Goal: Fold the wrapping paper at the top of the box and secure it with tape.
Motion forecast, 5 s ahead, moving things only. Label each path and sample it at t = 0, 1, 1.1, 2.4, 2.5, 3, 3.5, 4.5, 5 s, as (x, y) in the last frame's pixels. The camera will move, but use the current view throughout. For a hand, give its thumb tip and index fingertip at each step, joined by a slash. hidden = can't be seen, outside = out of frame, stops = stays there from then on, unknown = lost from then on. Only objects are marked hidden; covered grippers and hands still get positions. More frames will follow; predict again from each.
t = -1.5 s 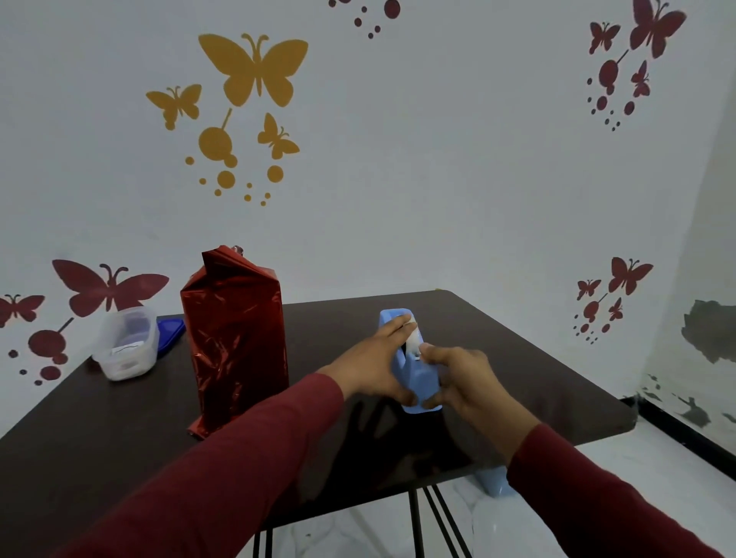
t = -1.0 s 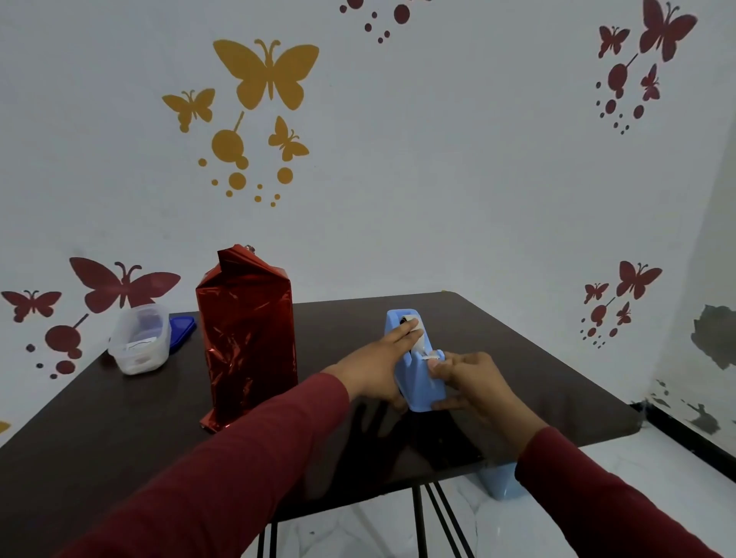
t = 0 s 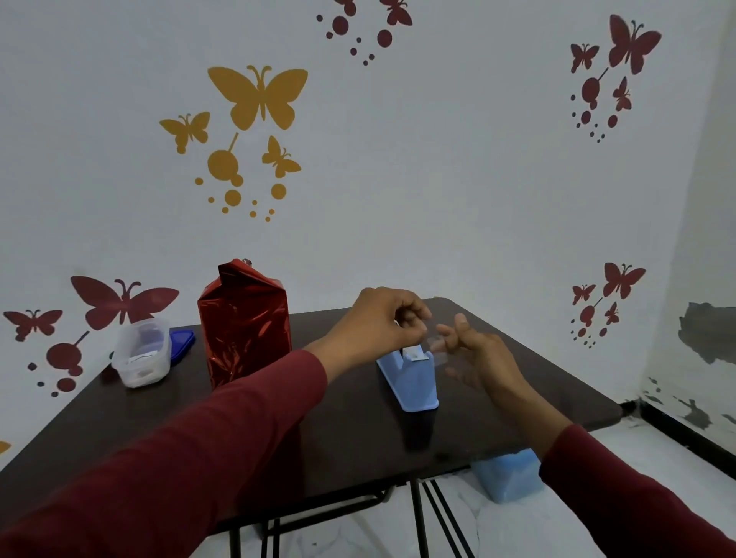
box wrapped in red foil paper: (245, 327) (245, 327) (245, 327) (238, 354) stops
strip of clear tape: (430, 342) (342, 295) (328, 295) hidden hidden hidden (257, 257) hidden hidden
left hand: (414, 326)/(425, 319) (331, 289)/(329, 277) (319, 292)/(315, 280) (251, 282)/(247, 274) (254, 288)/(241, 271) (246, 286)/(242, 291) (243, 294)/(236, 299) (246, 292)/(239, 295) (231, 288)/(233, 297)
right hand: (452, 317)/(432, 354) (349, 297)/(352, 275) (337, 298)/(340, 278) (274, 282)/(301, 239) (274, 274)/(302, 239) (262, 287)/(299, 241) (256, 249)/(271, 213) (246, 279)/(239, 255) (239, 285)/(238, 259)

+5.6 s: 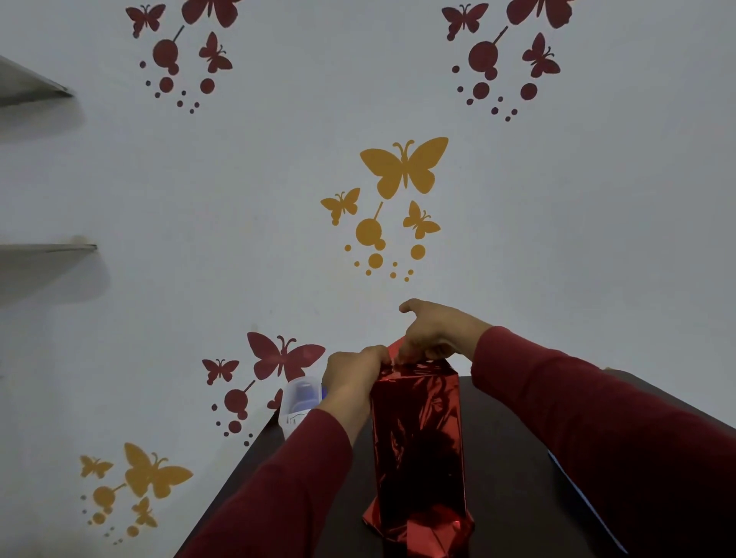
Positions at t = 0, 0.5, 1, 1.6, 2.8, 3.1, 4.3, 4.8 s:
box wrapped in red foil paper: (417, 451) (419, 452) (418, 452) (443, 442) stops
strip of clear tape: hidden hidden hidden hidden hidden hidden (702, 508) (689, 496)
left hand: (389, 360)/(383, 366) (389, 356)/(382, 368) (386, 358)/(380, 367) (435, 348)/(441, 329) (665, 509)/(593, 412) (644, 507)/(606, 423) (699, 508)/(716, 495) (690, 488)/(688, 494)
right hand: (405, 360)/(401, 311) (397, 360)/(423, 336) (411, 358)/(422, 324) (516, 377)/(506, 371) (631, 453)/(621, 450) (641, 490)/(640, 487) (734, 481)/(676, 505) (735, 481)/(678, 483)

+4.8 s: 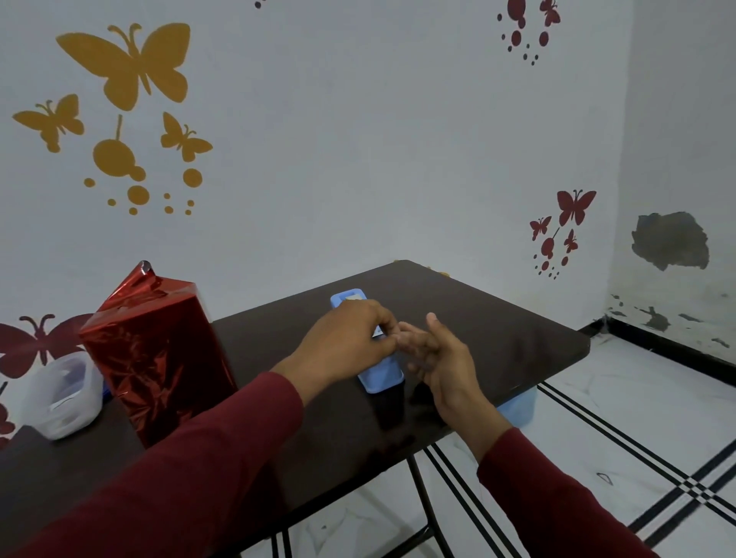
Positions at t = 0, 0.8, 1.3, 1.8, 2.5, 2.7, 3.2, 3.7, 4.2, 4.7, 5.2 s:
box wrapped in red foil paper: (156, 359) (156, 359) (156, 359) (156, 359) (134, 395) (137, 393) (136, 392) (137, 393) (153, 387) stops
strip of clear tape: (398, 338) (382, 347) (314, 293) (186, 265) (162, 292) (162, 294) (166, 298) (172, 294) (172, 294) hidden hidden
left hand: (394, 333)/(395, 338) (378, 333)/(381, 338) (283, 277)/(280, 256) (103, 273)/(69, 271) (136, 302)/(133, 307) (138, 301)/(133, 307) (137, 302)/(129, 307) (138, 305)/(127, 307) (114, 288)/(79, 288) (362, 356)/(338, 302) (379, 361)/(351, 291)
right hand: (424, 318)/(396, 332) (390, 352)/(387, 344) (325, 301)/(325, 301) (198, 269)/(209, 269) (170, 286)/(188, 286) (171, 289)/(197, 283) (178, 301)/(179, 291) (158, 300)/(172, 298) (186, 273)/(210, 279) (362, 308)/(368, 322) (362, 334)/(370, 338)

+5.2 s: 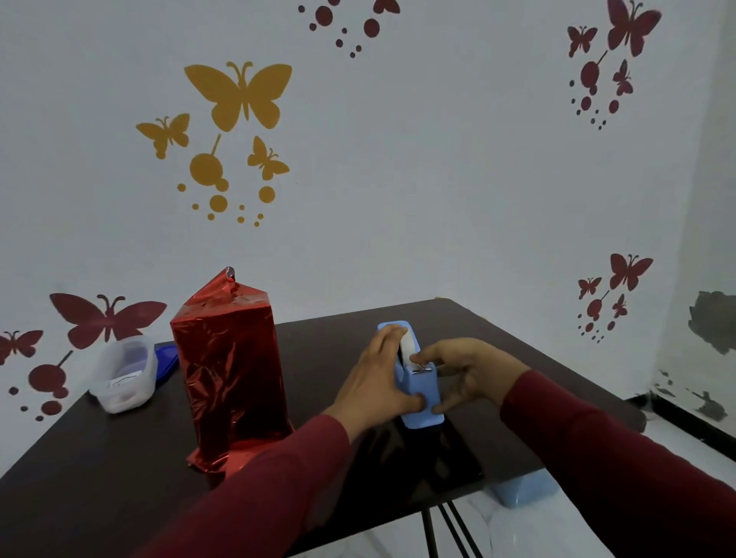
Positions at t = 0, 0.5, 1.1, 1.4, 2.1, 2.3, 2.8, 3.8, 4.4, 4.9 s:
box wrapped in red foil paper: (232, 373) (232, 373) (232, 373) (232, 373) (232, 373) (232, 373) (232, 373) (224, 385) (222, 385) (218, 379)
strip of clear tape: hidden hidden (426, 371) (434, 391) (346, 276) (287, 280) (205, 283) (194, 308) hidden hidden
left hand: (424, 398)/(405, 323) (424, 395)/(398, 322) (404, 383)/(403, 321) (409, 369)/(412, 329) (331, 270)/(335, 266) (270, 272)/(273, 269) (147, 300)/(140, 291) (177, 303)/(190, 307) (193, 312)/(194, 314) (174, 291)/(169, 288)
right hand: (410, 368)/(416, 372) (418, 370)/(421, 373) (424, 379)/(429, 386) (437, 384)/(442, 398) (358, 277)/(358, 256) (297, 280)/(298, 256) (217, 278)/(205, 248) (201, 304)/(191, 272) (212, 300)/(199, 302) (216, 322)/(222, 302)

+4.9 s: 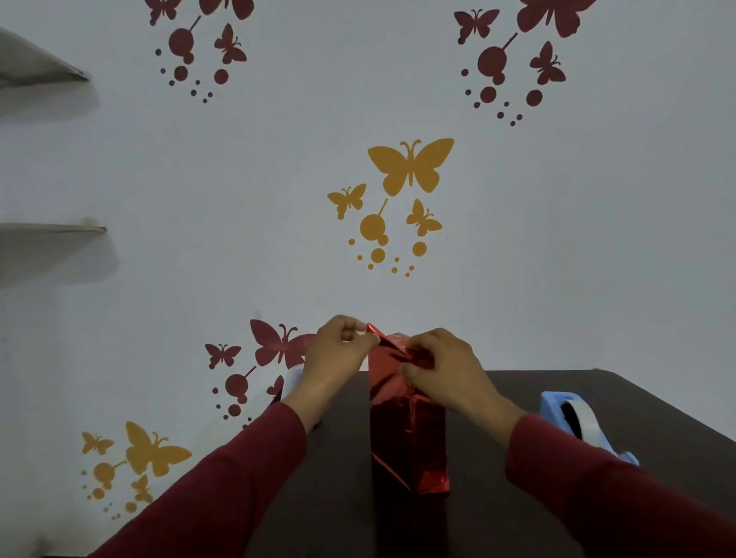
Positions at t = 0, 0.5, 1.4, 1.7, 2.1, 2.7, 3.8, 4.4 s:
box wrapped in red foil paper: (407, 420) (403, 412) (407, 402) stops
strip of clear tape: hidden hidden hidden hidden hidden hidden (650, 480) (621, 423)
left hand: (374, 334)/(369, 331) (409, 341)/(408, 331) (510, 359)/(511, 353) (612, 463)/(593, 404) (624, 470)/(570, 400) (603, 477)/(584, 410) (638, 470)/(639, 442) (619, 423)/(618, 408)
right hand: (403, 366)/(404, 347) (429, 368)/(409, 354) (511, 368)/(504, 369) (623, 423)/(620, 422) (593, 449)/(601, 462) (611, 438)/(604, 442) (682, 476)/(647, 466) (685, 473)/(683, 449)

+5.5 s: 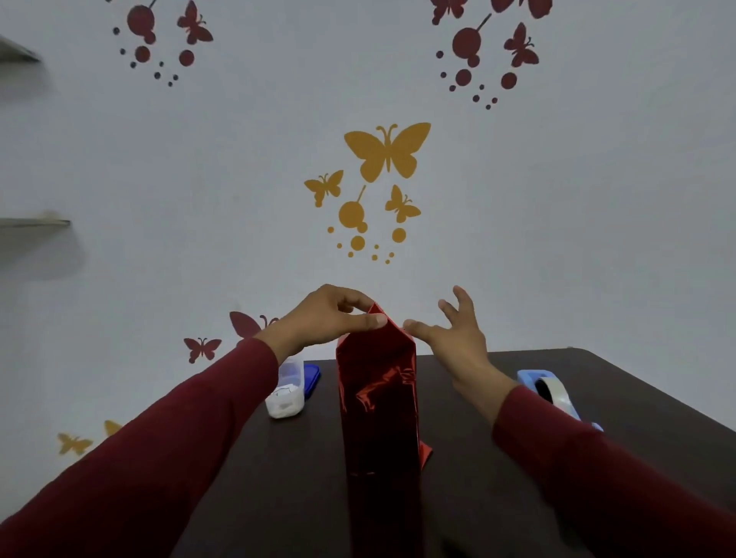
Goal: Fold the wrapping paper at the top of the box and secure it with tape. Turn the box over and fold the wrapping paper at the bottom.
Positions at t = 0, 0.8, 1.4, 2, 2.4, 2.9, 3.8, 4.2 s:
strip of clear tape: hidden hidden (387, 312) (376, 319) (376, 325) (376, 333) hidden hidden
left hand: (388, 315)/(381, 312) (381, 329)/(377, 323) (361, 339)/(360, 337) (362, 337)/(360, 333) (362, 338)/(361, 332) (359, 340)/(358, 335) (351, 329)/(354, 338) (344, 310)/(358, 329)
right hand: (407, 319)/(453, 285) (394, 332)/(435, 292) (387, 306)/(421, 266) (376, 319)/(382, 301) (378, 325)/(384, 315) (376, 332)/(387, 321) (391, 331)/(382, 324) (404, 310)/(393, 325)

